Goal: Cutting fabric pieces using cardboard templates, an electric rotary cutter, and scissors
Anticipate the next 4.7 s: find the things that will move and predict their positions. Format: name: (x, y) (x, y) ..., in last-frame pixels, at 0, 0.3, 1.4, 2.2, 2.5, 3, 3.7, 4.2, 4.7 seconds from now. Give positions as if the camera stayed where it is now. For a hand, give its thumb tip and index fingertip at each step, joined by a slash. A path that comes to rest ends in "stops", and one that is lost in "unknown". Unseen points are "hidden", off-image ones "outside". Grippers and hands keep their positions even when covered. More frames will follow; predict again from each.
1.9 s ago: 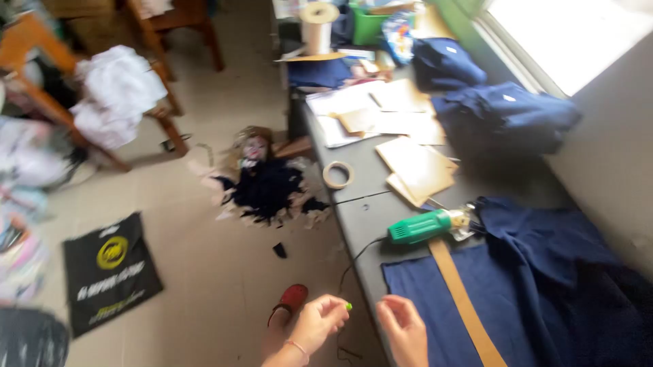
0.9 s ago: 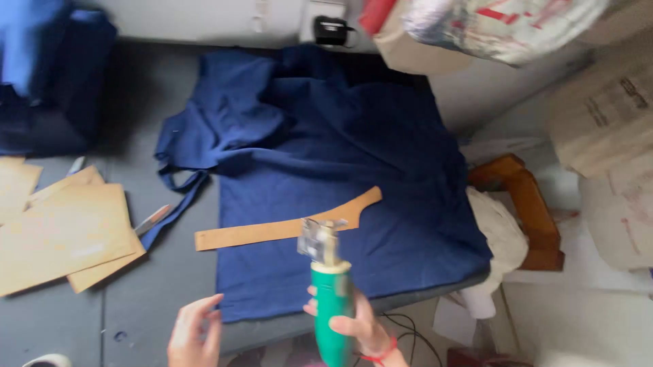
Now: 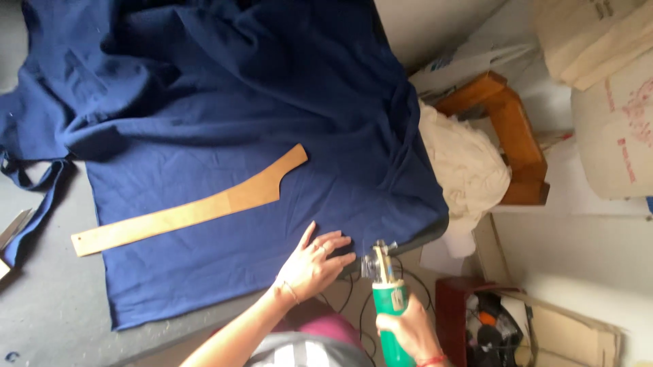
green electric rotary cutter: (389, 303) (379, 292) (377, 245) (435, 239) (431, 232) (419, 217) (419, 196) (393, 216) (352, 249)
left hand: (337, 265)/(352, 258) (333, 264)/(349, 260) (329, 260)/(335, 256) (384, 255)/(385, 256) (366, 252)/(374, 246) unknown
right hand: (381, 323)/(386, 308) (372, 313)/(377, 304) (375, 233)/(374, 246) (427, 259)/(428, 247) (419, 247)/(421, 235) (419, 231)/(417, 216) (444, 201)/(415, 183) (421, 212)/(394, 201) (385, 243)/(363, 227)

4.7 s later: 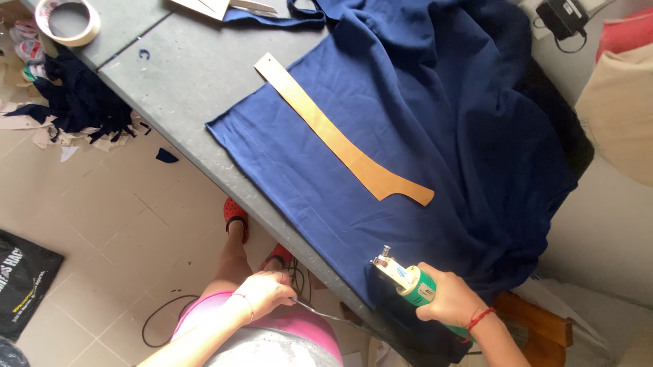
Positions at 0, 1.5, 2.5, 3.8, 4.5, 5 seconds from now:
green electric rotary cutter: (419, 288) (320, 190) (259, 154) (196, 166) (249, 221) (364, 280)
cut navy fabric strip: hidden hidden hidden (307, 226) (307, 226) (263, 154)
left hand: (291, 303)/(293, 299) (259, 243)/(242, 239) (176, 114)/(171, 109) (145, 68)/(129, 70) (167, 83)/(177, 81) (170, 61)/(167, 55)
right hand: (422, 315)/(414, 284) (290, 195)/(297, 178) (198, 135)/(221, 121) (134, 97)/(152, 116) (186, 176)/(219, 193) (329, 247)/(364, 274)

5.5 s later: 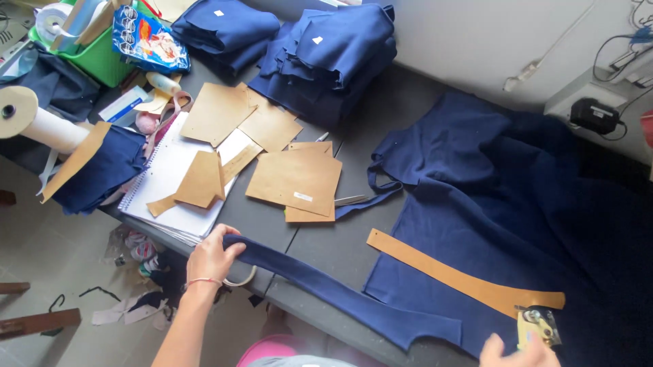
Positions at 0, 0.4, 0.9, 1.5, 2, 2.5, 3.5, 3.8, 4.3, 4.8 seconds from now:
orange-handled scissors: (348, 201) (348, 201) (320, 199) (330, 217) (350, 217) outside (412, 362) (402, 349) (384, 340) (372, 331)
cut navy fabric strip: (337, 294) (303, 269) (303, 269) (303, 269) (303, 269) (302, 277) (301, 274) stops
cardboard template with white label: (295, 180) (290, 177) (297, 161) stops
plain cardboard template with punched hole: (308, 215) (305, 143) (297, 124) (294, 119) (305, 190) stops
left hand: (242, 247)/(236, 237) (291, 222)/(303, 203) (281, 197)/(284, 199) (297, 198)/(306, 190) (314, 233)/(332, 220) (369, 307)/(374, 316) (372, 309)/(381, 320) (359, 305)/(384, 325) (349, 300)/(386, 321) (348, 305)/(384, 320)

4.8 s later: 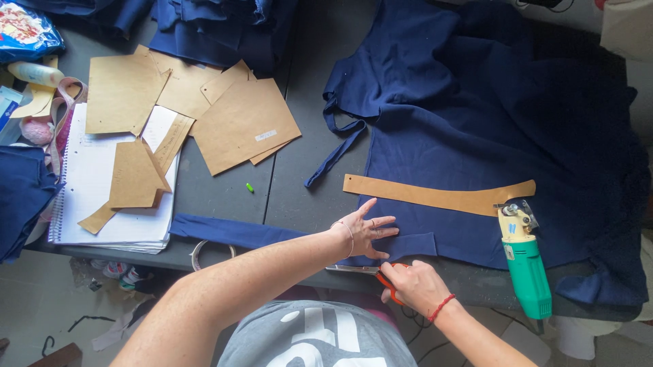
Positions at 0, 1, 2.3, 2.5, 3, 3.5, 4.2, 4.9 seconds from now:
orange-handled scissors: (375, 271) (345, 268) (316, 264) (313, 260) (313, 258) (303, 258) (268, 256) (244, 252)
cut navy fabric strip: (291, 238) (294, 247) (304, 247) (301, 245) (297, 244) (297, 242) stops
left hand: (347, 257)/(385, 259) (299, 247)/(333, 255) (283, 238)/(317, 239) (259, 227)/(283, 244) (238, 224)/(283, 241) (241, 226)/(285, 242) (236, 225)/(284, 240) (241, 221)/(284, 240)
right hand: (378, 294)/(391, 274) (347, 302)/(357, 262) (319, 297)/(331, 265) (316, 295)/(328, 257) (317, 291)/(325, 253) (306, 290)/(316, 257) (268, 293)/(282, 252) (250, 281)/(261, 256)

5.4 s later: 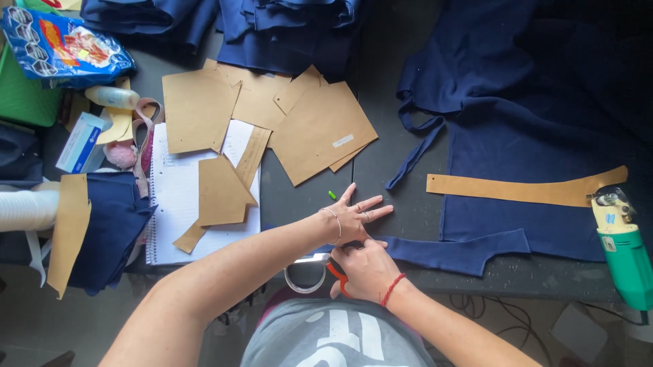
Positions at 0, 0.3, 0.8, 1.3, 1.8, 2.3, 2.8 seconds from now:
orange-handled scissors: (324, 259) (317, 259) (317, 256) (315, 253) (313, 253) (309, 254) (301, 258)
left hand: (346, 238)/(388, 247) (339, 239)/(386, 247) (343, 235)/(384, 242) (278, 243)/(281, 230) (296, 236)/(277, 232) (295, 240)/(284, 241) (296, 241)/(283, 237)
right hand: (330, 292)/(343, 260) (324, 287)/(337, 260) (320, 290)/(335, 256) (323, 287)/(333, 251) (321, 287)/(330, 250) (314, 291)/(326, 250) (307, 295)/(318, 256)

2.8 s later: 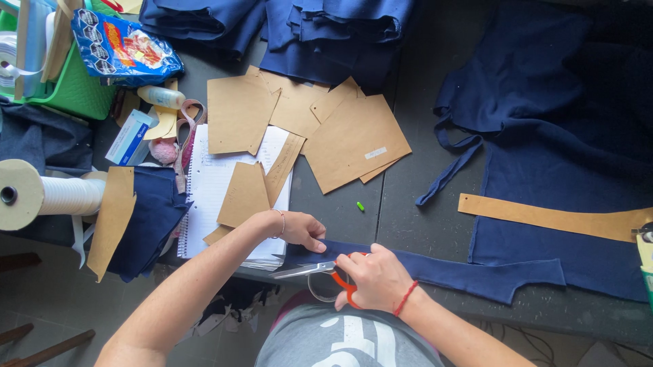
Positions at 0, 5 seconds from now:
small folded navy fabric bundle with sticker: (202, 22) outside
left hand: (323, 250)/(311, 246) outside

